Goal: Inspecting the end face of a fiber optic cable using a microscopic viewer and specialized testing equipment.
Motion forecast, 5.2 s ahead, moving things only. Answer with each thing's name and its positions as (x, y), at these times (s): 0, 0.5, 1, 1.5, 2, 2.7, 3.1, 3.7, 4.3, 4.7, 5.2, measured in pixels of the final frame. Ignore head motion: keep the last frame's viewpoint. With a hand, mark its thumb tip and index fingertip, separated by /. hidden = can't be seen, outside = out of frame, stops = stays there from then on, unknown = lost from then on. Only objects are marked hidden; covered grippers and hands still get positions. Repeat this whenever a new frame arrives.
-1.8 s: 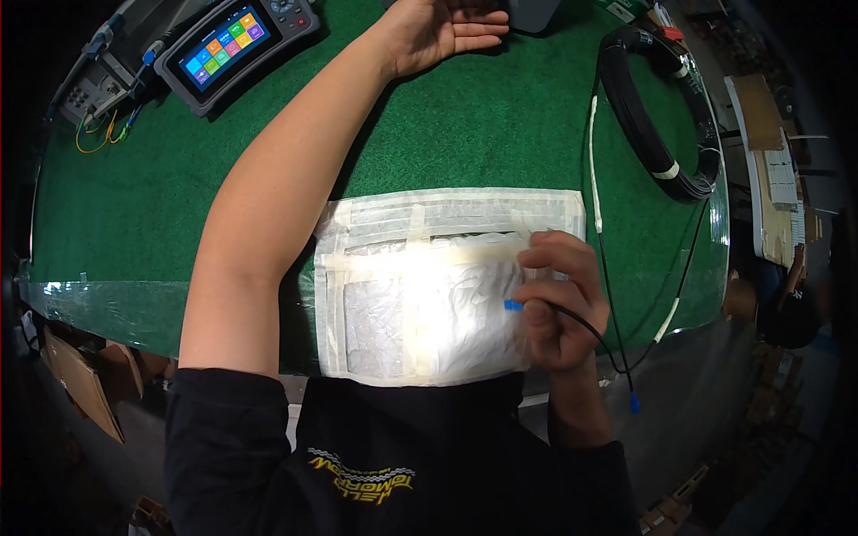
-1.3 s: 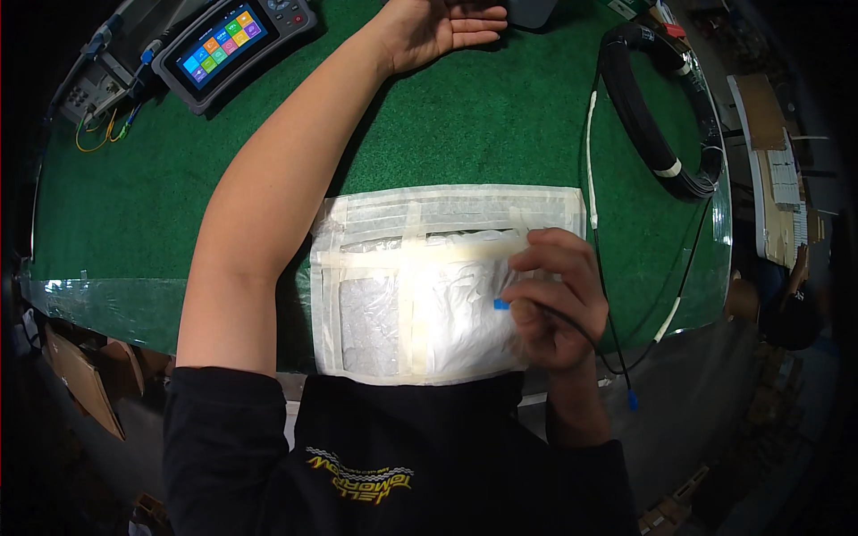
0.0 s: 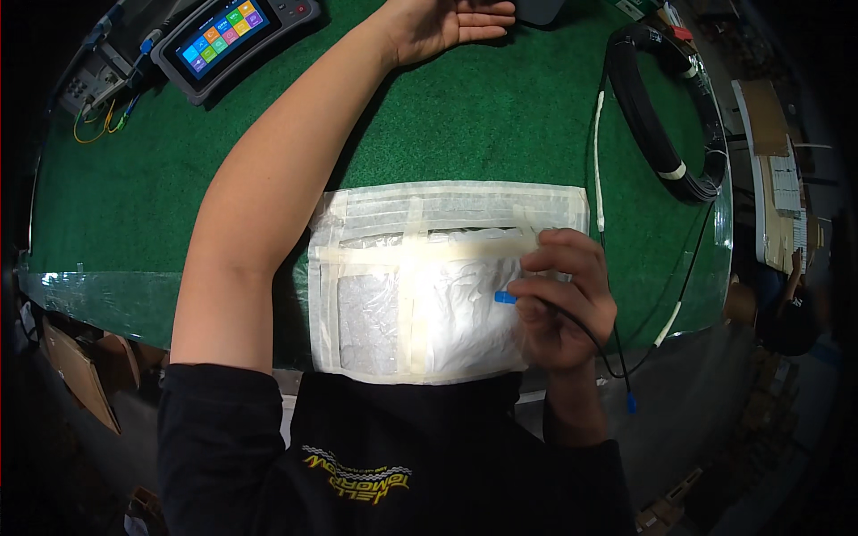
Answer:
black fiber optic cable with blue connector: (505, 297) (496, 317) (486, 319) (499, 300) (494, 322) (506, 315) (523, 293) (500, 326) (509, 316) (498, 324) (508, 309)
right hand: (501, 308)/(514, 290) (490, 329)/(503, 301) (488, 332)/(499, 300) (497, 326)/(509, 293) (495, 331)/(504, 299) (502, 316)/(512, 297) (520, 295)/(527, 284) (503, 317)/(514, 304) (515, 304)/(525, 297) (500, 318)/(512, 303) (498, 332)/(511, 301)

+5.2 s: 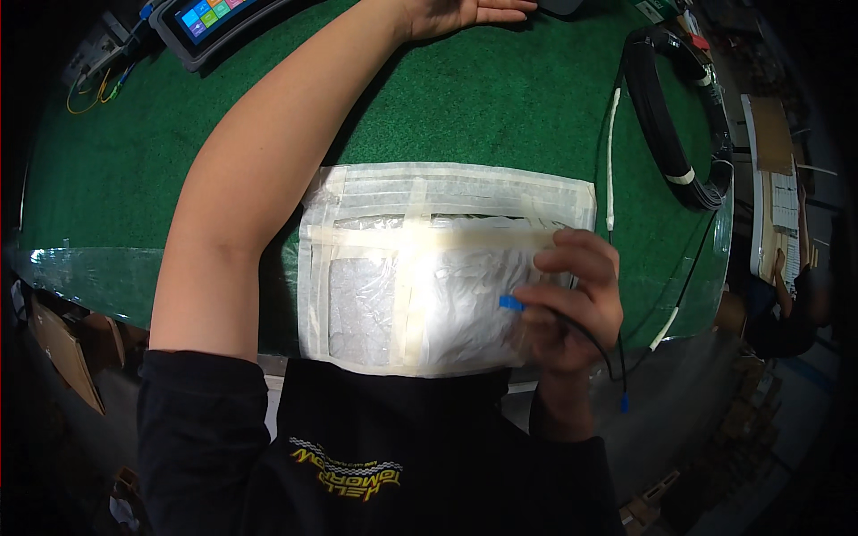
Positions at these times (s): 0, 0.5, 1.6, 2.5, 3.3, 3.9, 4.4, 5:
black fiber optic cable with blue connector: (511, 303) (488, 318) (504, 311) (520, 292) (523, 283) (528, 296) (520, 261) outside
right hand: (499, 327)/(513, 294) (487, 332)/(500, 296) (497, 318)/(512, 286) (519, 299)/(523, 267) (528, 276)/(532, 260) (524, 291)/(529, 272) (533, 288)/(532, 261) (499, 36)/outside

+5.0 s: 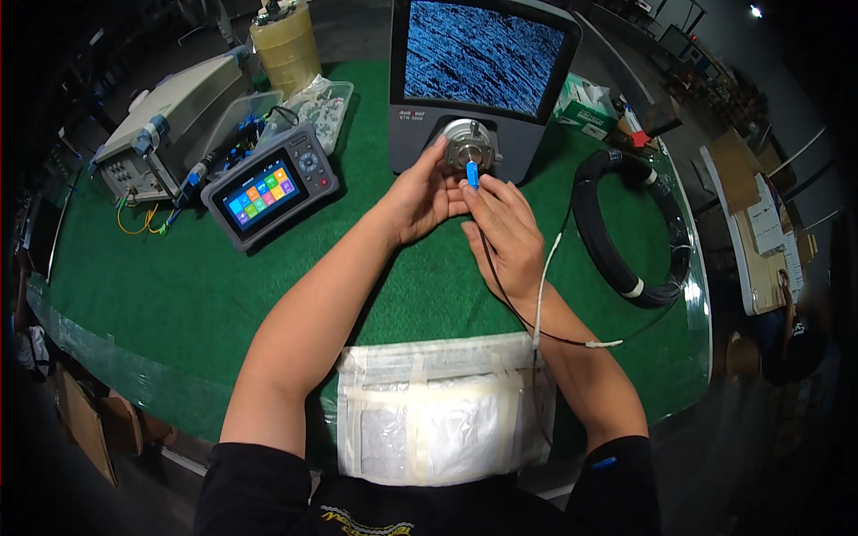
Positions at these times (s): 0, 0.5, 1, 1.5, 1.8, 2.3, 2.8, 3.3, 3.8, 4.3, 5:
black fiber optic cable with blue connector: (472, 176) (469, 170) (468, 158) (468, 169) stops
right hand: (463, 226)/(462, 190) (462, 218)/(458, 182) (467, 191)/(466, 161) (444, 179)/(493, 138) (456, 179)/(482, 139) (456, 177)/(486, 138) (452, 174)/(483, 138) (453, 171)/(486, 138) (456, 174)/(482, 138) stops

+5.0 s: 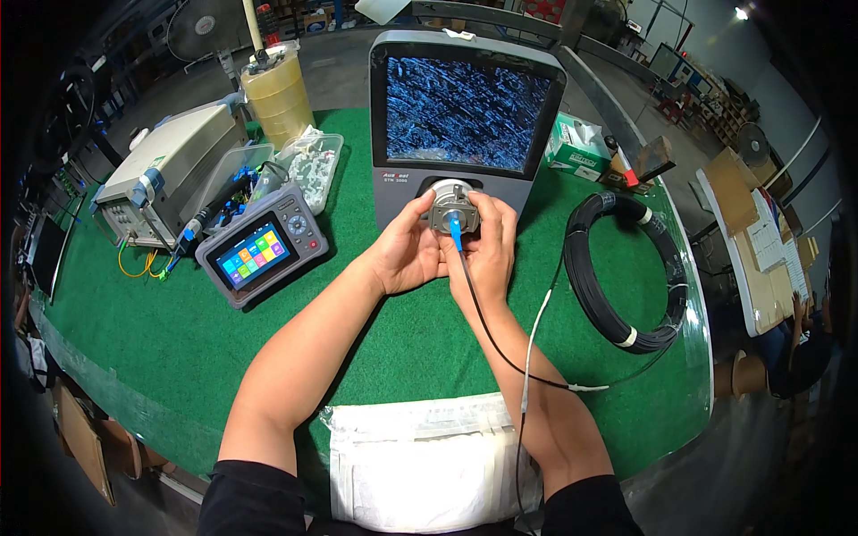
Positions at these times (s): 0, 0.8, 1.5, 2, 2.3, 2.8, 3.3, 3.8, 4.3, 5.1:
left hand: (424, 187)/(470, 209) (428, 184)/(470, 210) (446, 195)/(427, 200) (457, 194)/(451, 190) (459, 195)/(454, 191) (461, 195)/(456, 192) (458, 195)/(453, 189) (461, 192)/(458, 191) (460, 196)/(454, 193) (455, 190)/(456, 187)
right hand: (444, 236)/(470, 195) (445, 236)/(472, 195) (444, 233)/(476, 197) (439, 231)/(477, 194) (445, 233)/(473, 195) (445, 232)/(472, 194) (445, 231)/(472, 194) (440, 231)/(475, 193) (480, 222)/(486, 217) (486, 220)/(480, 217)

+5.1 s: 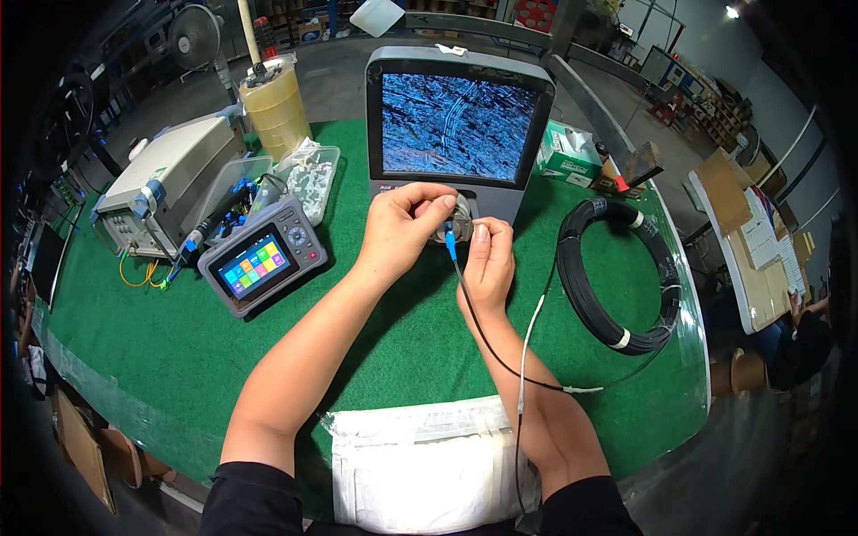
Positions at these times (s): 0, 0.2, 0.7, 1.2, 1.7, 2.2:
left hand: (450, 200)/(451, 196) (452, 199)/(450, 197) (453, 201)/(450, 199) (455, 201)/(452, 200) (413, 197)/(439, 233) (425, 189)/(470, 225)
right hand: (481, 228)/(475, 225) (462, 239)/(477, 217) (434, 239)/(472, 205) (473, 234)/(477, 222) (478, 230)/(476, 223) (460, 237)/(471, 210)

